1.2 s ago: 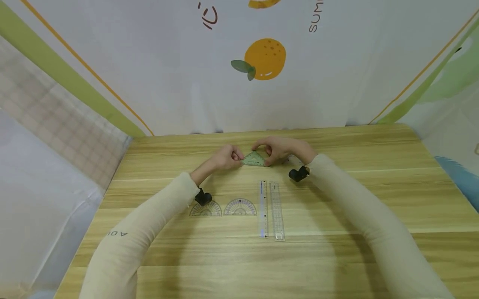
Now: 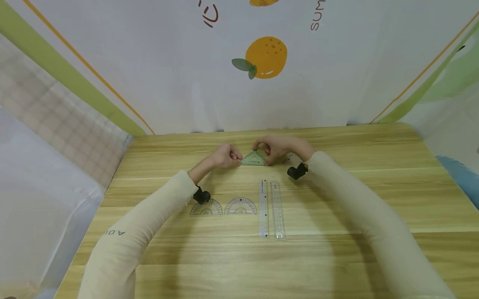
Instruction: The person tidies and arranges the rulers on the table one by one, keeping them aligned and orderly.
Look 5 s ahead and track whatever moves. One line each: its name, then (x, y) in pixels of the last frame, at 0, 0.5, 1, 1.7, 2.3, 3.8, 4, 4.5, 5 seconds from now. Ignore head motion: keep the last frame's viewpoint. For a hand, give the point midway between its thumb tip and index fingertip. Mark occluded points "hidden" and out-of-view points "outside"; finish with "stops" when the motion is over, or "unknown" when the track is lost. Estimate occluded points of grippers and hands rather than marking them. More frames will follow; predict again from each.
green translucent triangle ruler: (254, 159) (254, 160) (253, 159) (253, 159) (254, 160) (254, 156) (255, 151) (266, 150) (276, 149)
left hand: (237, 163) (236, 162) (237, 162) (236, 162) (234, 165) (235, 163) (237, 161) (248, 159) (256, 157)
right hand: (256, 157) (256, 157) (255, 156) (255, 155) (256, 154) (264, 159) (267, 156) (280, 155) (289, 155)

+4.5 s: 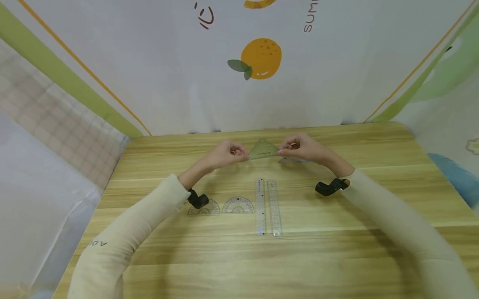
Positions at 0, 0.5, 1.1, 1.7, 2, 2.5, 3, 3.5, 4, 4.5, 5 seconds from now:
green translucent triangle ruler: (263, 149) (272, 149) (284, 156) (294, 173) (297, 182) (300, 190) (301, 196) (300, 198) stops
left hand: (245, 159) (252, 156) (264, 165) (274, 182) (277, 191) (280, 200) (281, 203) (280, 205) (280, 206) (279, 204) (280, 191)
right hand: (276, 154) (285, 154) (298, 159) (310, 176) (312, 185) (315, 194) (316, 198) (315, 201) (315, 202) (316, 200) (311, 190)

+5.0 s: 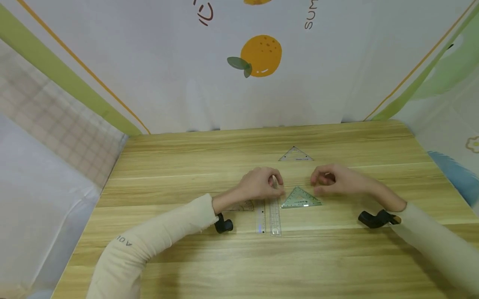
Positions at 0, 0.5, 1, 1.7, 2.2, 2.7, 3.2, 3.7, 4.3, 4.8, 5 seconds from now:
left hand: (280, 190) (278, 169) (276, 157) (282, 153) (282, 154) stops
right hand: (311, 188) (309, 169) (303, 154) (297, 150) (296, 150) (295, 152) (295, 152) (295, 152) (297, 152) (303, 157) (306, 154)

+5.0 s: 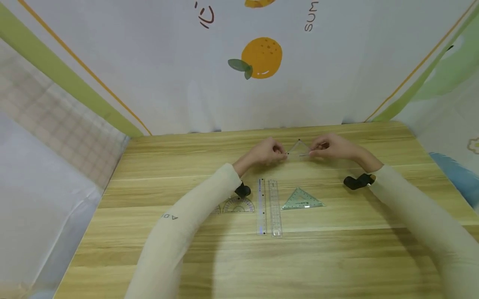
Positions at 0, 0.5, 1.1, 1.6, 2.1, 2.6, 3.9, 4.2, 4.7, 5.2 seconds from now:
clear triangle ruler with black dots: (299, 150) (304, 152) (310, 163) (322, 167) (341, 178) (345, 187) (346, 193) stops
left hand: (283, 158) (288, 161) (292, 170) (302, 175) (322, 186) (325, 196) (328, 202) stops
right hand: (307, 155) (315, 156) (323, 168) (334, 174) (355, 184) (361, 193) (362, 199) stops

